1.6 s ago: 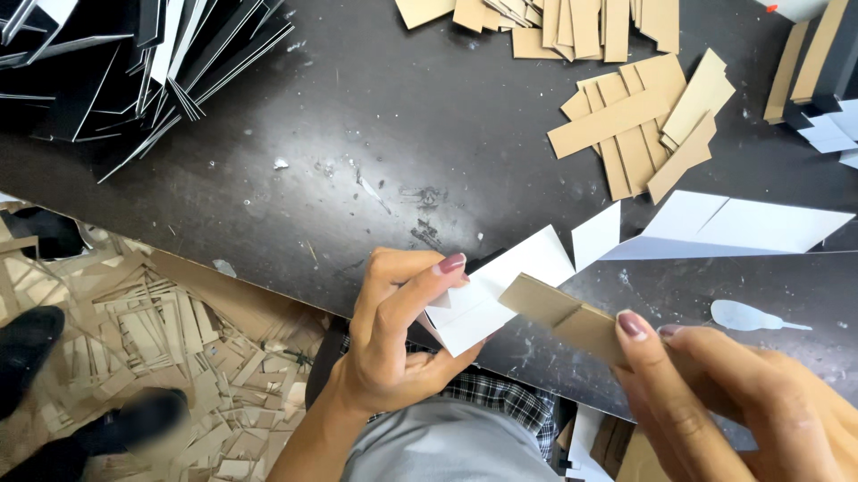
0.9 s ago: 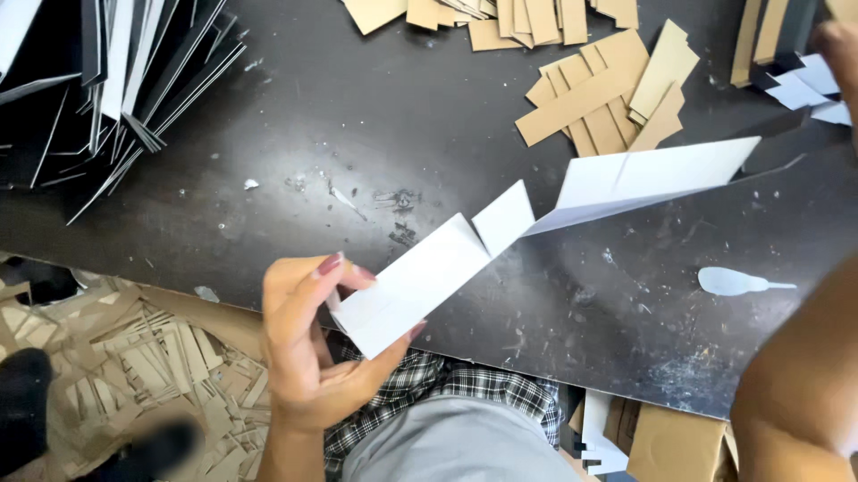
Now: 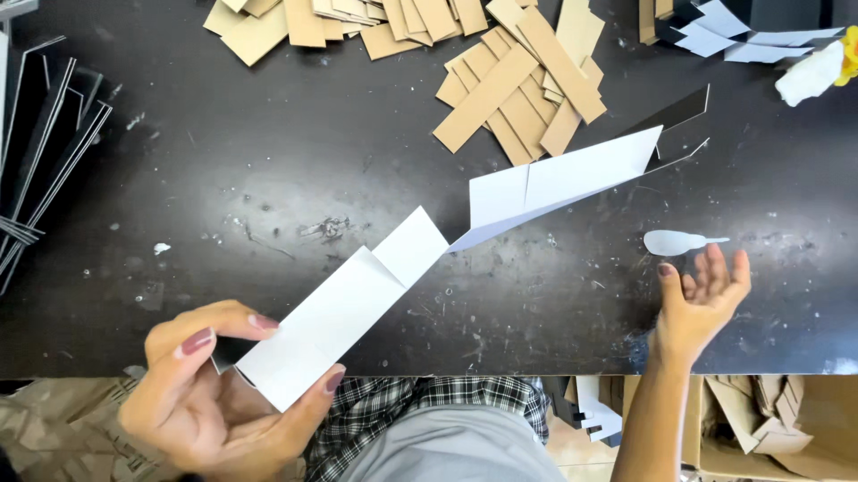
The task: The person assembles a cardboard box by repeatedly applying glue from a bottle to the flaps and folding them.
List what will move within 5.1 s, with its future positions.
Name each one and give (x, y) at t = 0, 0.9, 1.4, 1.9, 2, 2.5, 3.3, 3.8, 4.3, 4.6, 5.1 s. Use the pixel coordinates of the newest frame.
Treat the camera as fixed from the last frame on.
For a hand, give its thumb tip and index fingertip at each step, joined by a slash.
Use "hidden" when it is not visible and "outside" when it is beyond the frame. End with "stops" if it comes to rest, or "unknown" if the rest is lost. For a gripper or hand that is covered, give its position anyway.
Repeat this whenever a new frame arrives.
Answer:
black and white cardboard box blank: (445, 241) (482, 247) (482, 251) (482, 252) (483, 251) (483, 250) (483, 248) (487, 249) (487, 242) (493, 235) (493, 232)
small white glue bottle: (674, 242) (672, 277) (538, 311) (521, 310) (521, 309) (515, 309) (526, 329) (524, 319) (628, 309) (668, 214) (629, 201)
left hand: (331, 353)/(197, 346) (386, 366)/(289, 341) (399, 369)/(305, 357) (398, 371)/(308, 363) (396, 372)/(310, 364) (399, 370)/(316, 362) (397, 367)/(318, 364) (398, 371)/(324, 366) (401, 366)/(318, 358) (400, 352)/(308, 330) (406, 328)/(307, 311)
right hand: (668, 263)/(745, 252) (654, 271)/(680, 254) (549, 304)/(550, 291) (530, 303)/(516, 293) (527, 304)/(515, 294) (525, 306)/(511, 292) (537, 332)/(517, 309) (529, 316)/(517, 301) (635, 316)/(656, 277) (652, 224)/(676, 202) (624, 214)/(638, 192)

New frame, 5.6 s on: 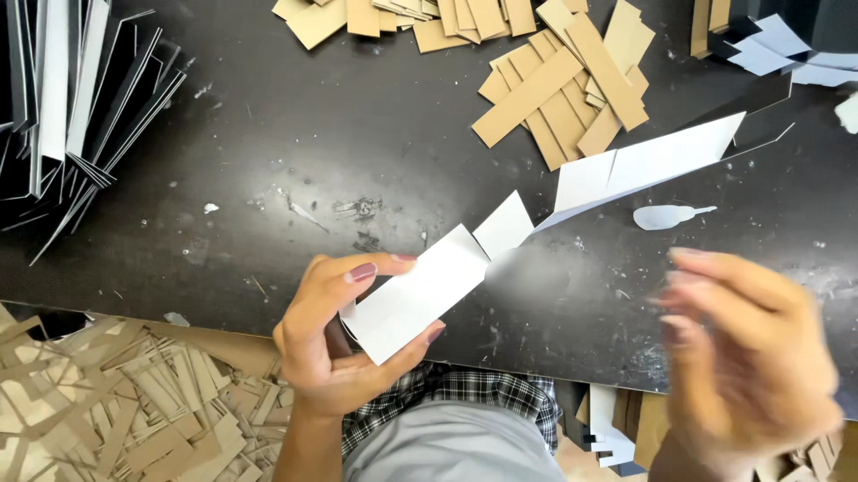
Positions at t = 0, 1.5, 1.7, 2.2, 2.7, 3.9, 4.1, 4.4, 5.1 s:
black and white cardboard box blank: (531, 225) (514, 237) (515, 237) (511, 233) (513, 239) (410, 212) (413, 220) (417, 213) (452, 232)
left hand: (440, 320)/(361, 281) (459, 341)/(419, 271) (461, 342)/(421, 275) (459, 338)/(420, 277) (462, 341)/(425, 283) (500, 313)/(460, 321) (509, 302)/(461, 305) (523, 284)/(510, 295) (398, 399)/(401, 317)
right hand: (686, 302)/(693, 278) (503, 321)/(496, 285) (504, 321)/(495, 283) (496, 332)/(485, 286) (503, 312)/(483, 299) (511, 323)/(518, 345) (473, 405)/(539, 325) (432, 378)/(571, 312) (578, 250)/(571, 247)

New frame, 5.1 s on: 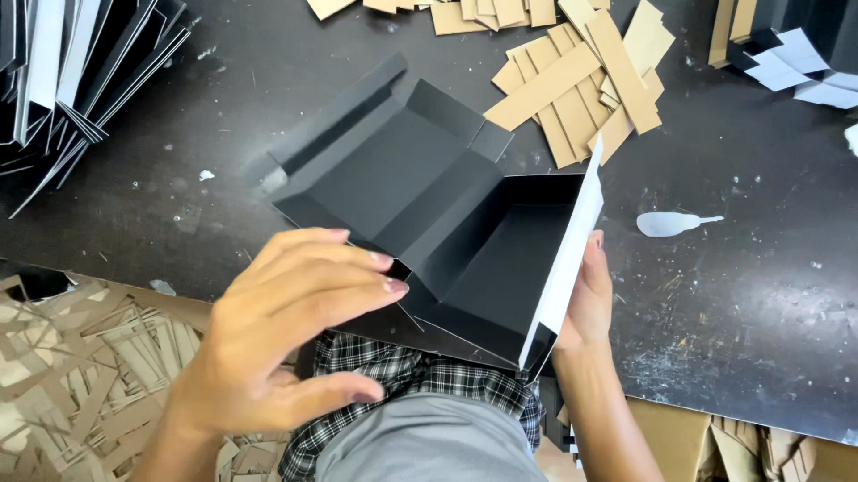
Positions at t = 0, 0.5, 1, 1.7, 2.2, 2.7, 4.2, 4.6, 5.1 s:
black and white cardboard box blank: (456, 221) (465, 235) (482, 229) (477, 235) (496, 241) (418, 282) (572, 239) stops
small white glue bottle: (669, 224) (669, 224) (669, 224) (669, 224) (669, 224) (669, 224) (642, 358) (634, 348) (632, 341)
left hand: (394, 383)/(402, 299) (479, 288)/(465, 256) (483, 302)/(472, 254) (476, 317)/(467, 274) (471, 310)/(477, 282) (386, 406)/(395, 354) (562, 305)/(569, 276) (567, 310)/(572, 283) (563, 311)/(568, 284)
right hand: (583, 250)/(576, 246) (534, 270)/(488, 256) (553, 459)/(552, 423) (547, 307)/(519, 291) (551, 305)/(518, 292) (817, 250)/(833, 222) (632, 362)/(658, 341) (626, 353)/(646, 336) (620, 350)/(646, 332)

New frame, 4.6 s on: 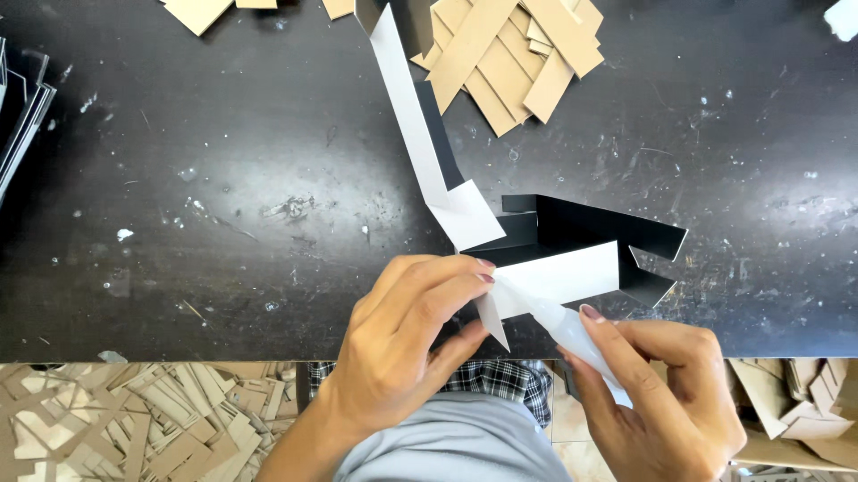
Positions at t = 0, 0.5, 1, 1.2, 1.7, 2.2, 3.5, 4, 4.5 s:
black and white cardboard box blank: (485, 230) (483, 230) (483, 230) (485, 231) (484, 230) (483, 225) (471, 221) (446, 218) (443, 221)
small white glue bottle: (574, 335) (567, 329) (567, 328) (567, 326) (568, 332) (573, 350) (712, 213) (651, 184) (647, 186)
left hand: (490, 310)/(484, 282) (484, 313)/(482, 284) (486, 314)/(484, 283) (484, 316)/(485, 285) (483, 312)/(483, 283) (484, 307)/(484, 275) (470, 302)/(463, 265) (445, 306)/(442, 270) (442, 293)/(442, 268)
right hand: (575, 335)/(591, 314) (566, 336)/(587, 313) (569, 328)/(592, 311) (573, 330)/(594, 313) (575, 334)/(592, 319) (581, 355)/(592, 333) (700, 226)/(727, 208) (639, 195)/(658, 182) (697, 352)/(779, 309)

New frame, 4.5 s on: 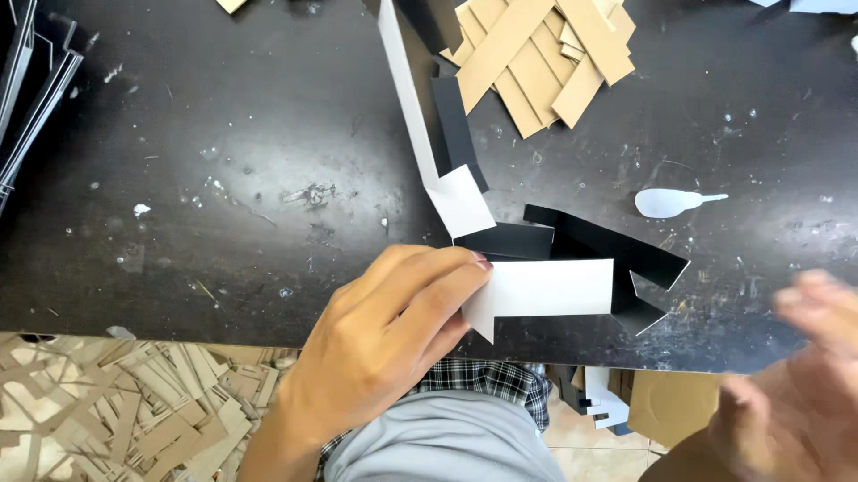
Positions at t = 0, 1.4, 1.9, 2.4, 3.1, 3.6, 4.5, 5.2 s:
black and white cardboard box blank: (479, 225) (515, 225) (514, 227) (517, 232) (529, 221) (530, 228) (485, 225) (441, 216)
left hand: (471, 297)/(477, 272) (491, 298)/(503, 271) (489, 300)/(504, 270) (509, 321)/(523, 282) (528, 325)/(545, 280) (523, 289)/(549, 284) (495, 305)/(501, 288) (471, 298)/(473, 267)
right hand: (717, 372)/(810, 337) (555, 314)/(584, 319) (551, 315)/(581, 323) (551, 318)/(584, 326) (569, 308)/(595, 322) (572, 307)/(603, 324) (580, 341)/(685, 273) (750, 258)/outside

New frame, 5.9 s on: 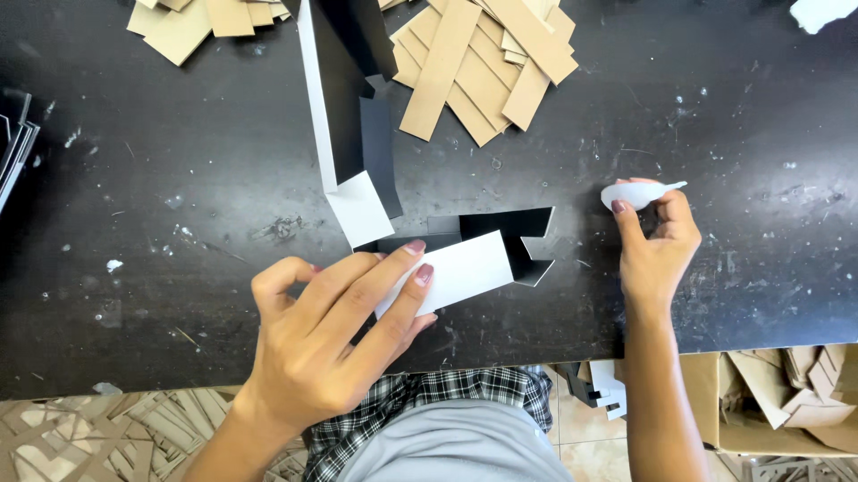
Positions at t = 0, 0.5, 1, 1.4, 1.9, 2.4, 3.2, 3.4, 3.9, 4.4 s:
black and white cardboard box blank: (381, 228) (407, 229) (401, 236) stops
small white glue bottle: (633, 194) (637, 312) (603, 334) (594, 331) (589, 329) (600, 327) (625, 339) (628, 266) (591, 189) (586, 193)
left hand: (431, 300)/(421, 279) (479, 306)/(456, 262) (480, 295)/(450, 266) (478, 295)/(446, 267) (483, 299)/(449, 267) (483, 297)/(449, 269) (484, 298)/(448, 270) (486, 298)/(453, 267) (489, 305)/(451, 272) (475, 296)/(451, 273)
right hand: (620, 202)/(631, 185) (628, 316)/(644, 286) (589, 336)/(626, 311) (584, 335)/(615, 311) (578, 336)/(608, 311) (589, 329)/(622, 309) (620, 347)/(639, 317) (625, 282)/(623, 252) (585, 200)/(604, 193) (586, 295)/(609, 274)

